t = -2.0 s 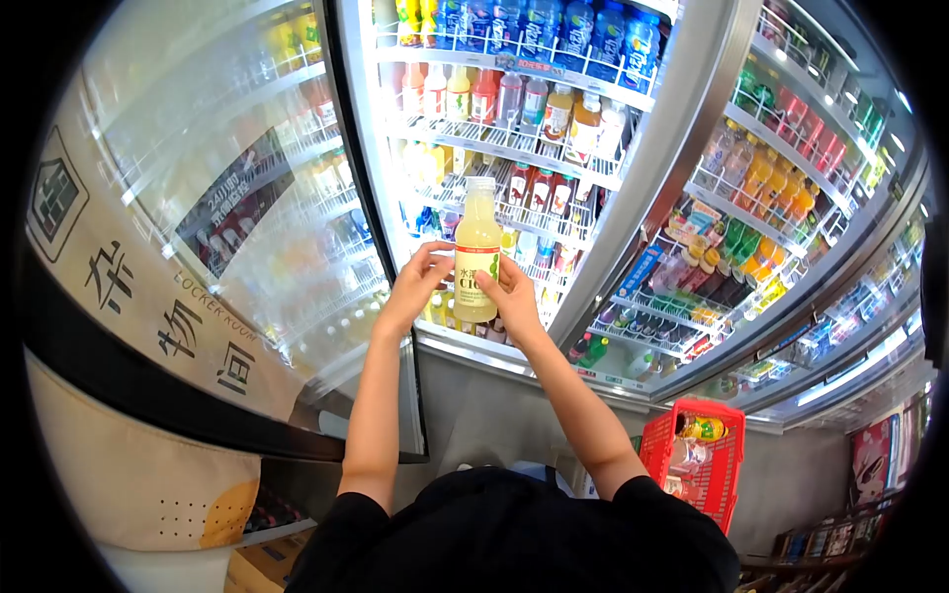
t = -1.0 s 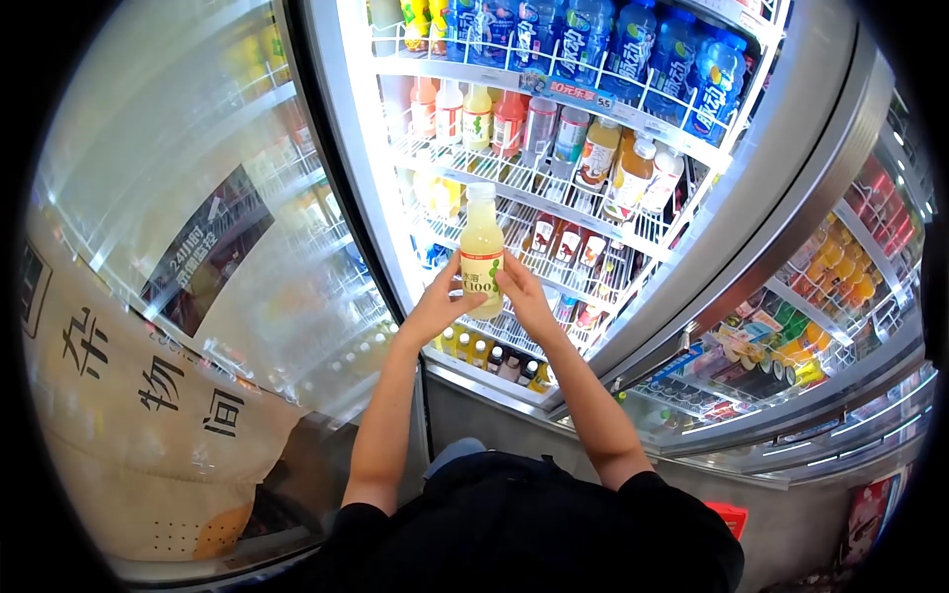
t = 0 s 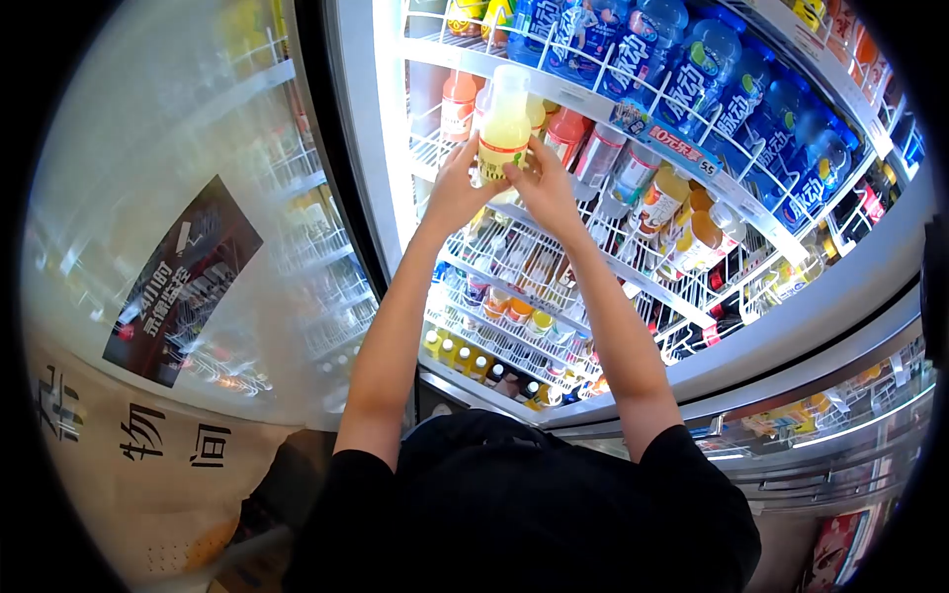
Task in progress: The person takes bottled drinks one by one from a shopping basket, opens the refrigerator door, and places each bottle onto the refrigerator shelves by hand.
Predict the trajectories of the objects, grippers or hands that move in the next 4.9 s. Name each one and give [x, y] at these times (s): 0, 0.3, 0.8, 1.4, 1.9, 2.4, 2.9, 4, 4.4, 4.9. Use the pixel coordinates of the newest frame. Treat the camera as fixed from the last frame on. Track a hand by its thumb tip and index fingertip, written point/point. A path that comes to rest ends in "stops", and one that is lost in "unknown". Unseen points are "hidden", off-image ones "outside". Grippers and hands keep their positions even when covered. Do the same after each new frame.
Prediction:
pale yellow C100 bottle: [504, 130] [504, 119] [505, 122] [500, 139] [527, 153] stops
left hand: [513, 182]/[485, 130] [507, 159]/[487, 114] [506, 160]/[491, 128] [496, 183]/[470, 140] [514, 281]/[497, 238] [585, 390]/[586, 357] [599, 477]/[616, 454] outside outside outside
right hand: [505, 167]/[522, 135] [503, 151]/[521, 118] [508, 155]/[527, 117] [504, 174]/[537, 132] [541, 281]/[564, 244] [629, 400]/[651, 371] [649, 498]/[679, 478] outside outside outside

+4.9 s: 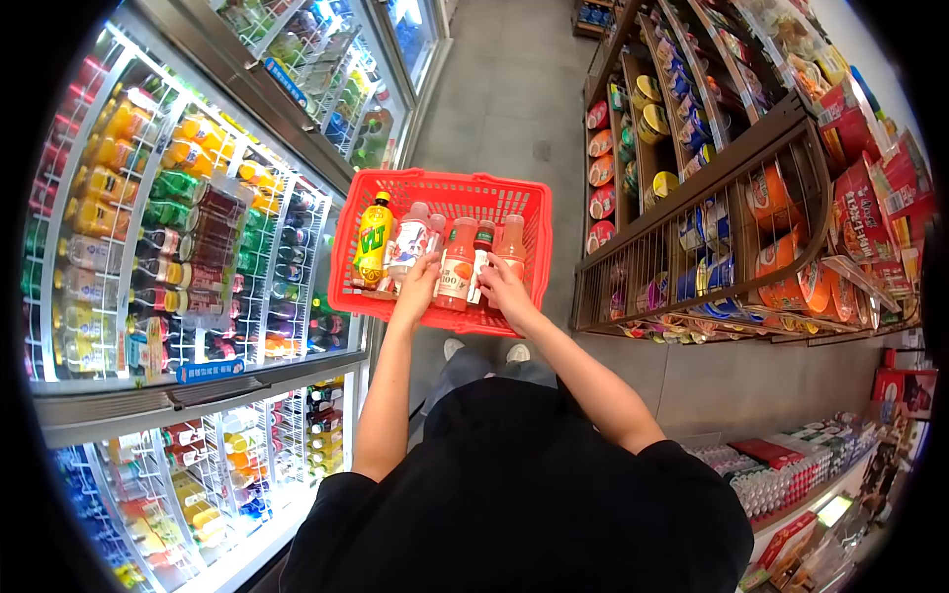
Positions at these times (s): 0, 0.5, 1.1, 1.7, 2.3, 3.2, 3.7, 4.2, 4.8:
reddish pink C100 bottle: [457, 265] [456, 267] [460, 264] [431, 259] [358, 332] [213, 436] [210, 443] [218, 432] [239, 482]
glass refrigerator door: outside outside outside outside outside outside [174, 534] [180, 533] [228, 574]
left hand: [434, 264]/[438, 253] [439, 245]/[452, 256] [435, 248]/[453, 258] [404, 254]/[432, 252] [337, 349]/[355, 324] [201, 457]/[201, 445] [168, 435]/[191, 433] [175, 437]/[196, 439] [246, 514]/[268, 511]
right hand: [484, 270]/[487, 256] [466, 222]/[465, 226] [463, 212]/[474, 224] [436, 202]/[437, 203] [364, 353]/[352, 324] [222, 448]/[214, 433] [218, 456]/[211, 440] [227, 446]/[218, 427] [253, 494]/[236, 477]

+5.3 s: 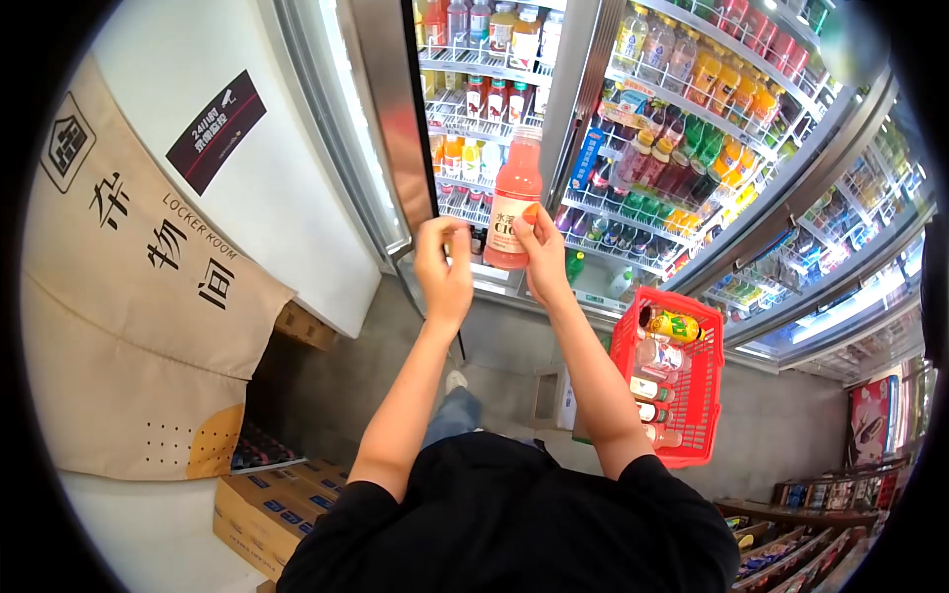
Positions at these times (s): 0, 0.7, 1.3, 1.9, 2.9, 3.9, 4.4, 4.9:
reddish pink C100 bottle: [515, 202] [446, 160] [365, 141] [340, 133] [372, 59] [426, 24] stops
glass refrigerator door: [383, 148] [217, 192] stops
left hand: [462, 233]/[461, 226] [393, 176]/[402, 175] [348, 156]/[346, 138] [332, 153]/[323, 133] [368, 73]/[361, 66] [418, 41]/[404, 25] [415, 56]/[401, 39] [417, 83]/[412, 74]
right hand: [517, 221]/[520, 197] [444, 174]/[448, 155] [363, 147]/[364, 133] [337, 144]/[344, 122] [372, 61]/[375, 52] [408, 32]/[425, 11] [415, 39]/[430, 17] [439, 73]/[454, 64]

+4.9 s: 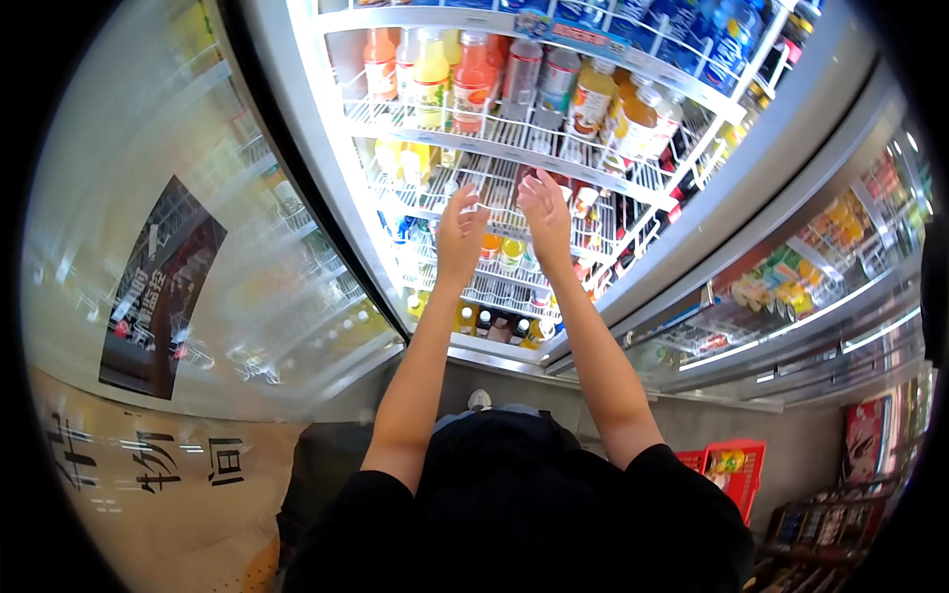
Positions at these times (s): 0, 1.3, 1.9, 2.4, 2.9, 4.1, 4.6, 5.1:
peach C100 bottle: hidden [692, 554] [692, 554] [699, 554] [706, 548] [755, 490] [749, 401] [718, 338]
glass refrigerator door: [193, 296] [193, 296] [193, 296] [193, 296] [193, 296] [193, 296] [193, 296] [621, 200]
left hand: [485, 213]/[472, 188] [721, 484]/[726, 476] [719, 539]/[719, 538] [683, 564]/[682, 551] [702, 552]/[688, 550] [740, 491]/[745, 476] [714, 347]/[700, 337] [697, 282]/[686, 316]
right hand: [523, 198]/[539, 173] [731, 522]/[738, 509] [728, 557]/[728, 548] [720, 549]/[717, 545] [726, 550]/[725, 542] [772, 479]/[756, 468] [774, 379]/[752, 365] [745, 310]/[719, 302]

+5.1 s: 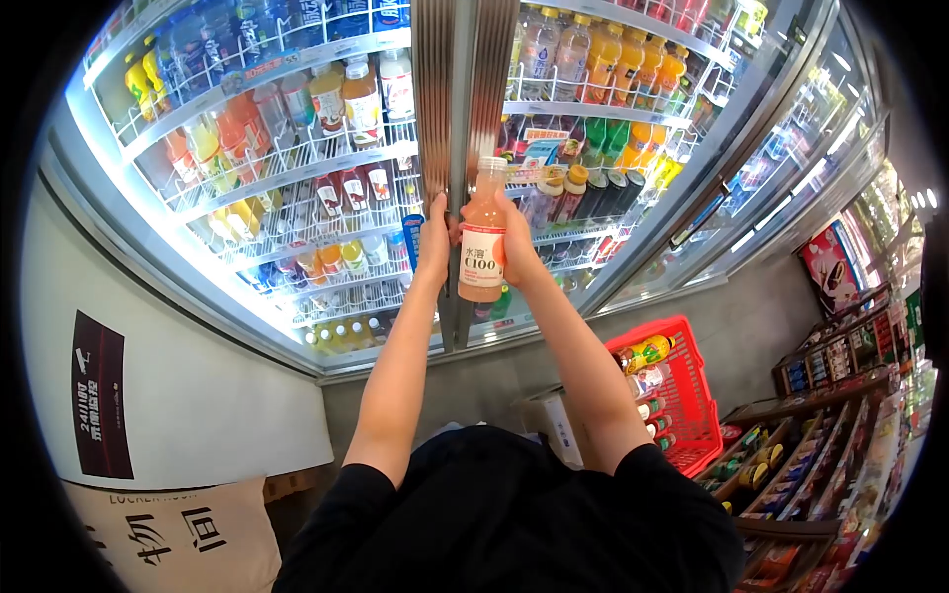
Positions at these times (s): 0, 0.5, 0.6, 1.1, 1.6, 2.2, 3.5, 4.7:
peach C100 bottle: [483, 234] [504, 276] [511, 279] [527, 355] [511, 411] [460, 405] [219, 335] [157, 179]
glass refrigerator door: [282, 178] [285, 178] [286, 187] [291, 245] [250, 326] [121, 409] stops
left hand: [441, 196]/[448, 232] [440, 206]/[442, 243] [443, 223]/[445, 261] [435, 345]/[444, 382] [483, 482]/[469, 475] [405, 425]/[412, 406] [233, 382]/[237, 354] [173, 199]/[152, 202]
right hand: [500, 194]/[474, 202] [523, 231]/[495, 234] [534, 236]/[503, 240] [547, 313]/[508, 316] [529, 373]/[491, 377] [478, 359]/[439, 354] [198, 310]/[203, 291] [144, 180]/[151, 161]

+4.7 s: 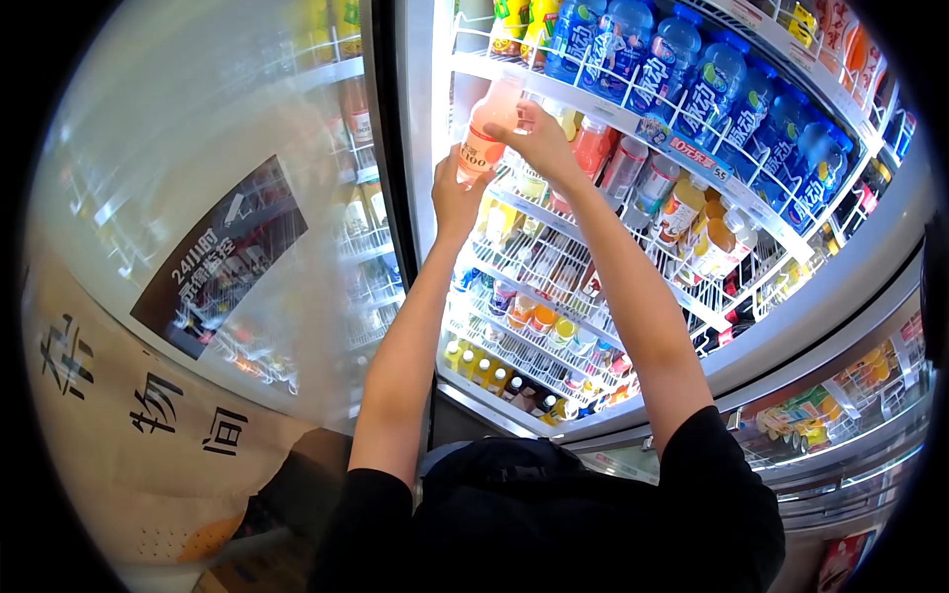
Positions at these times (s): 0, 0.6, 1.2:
peach C100 bottle: [488, 130] [480, 109] [470, 112]
left hand: [495, 172]/[461, 145] [486, 134]/[458, 115] [481, 134]/[463, 113]
right hand: [489, 124]/[502, 108] [475, 114]/[488, 89] [462, 122]/[479, 102]

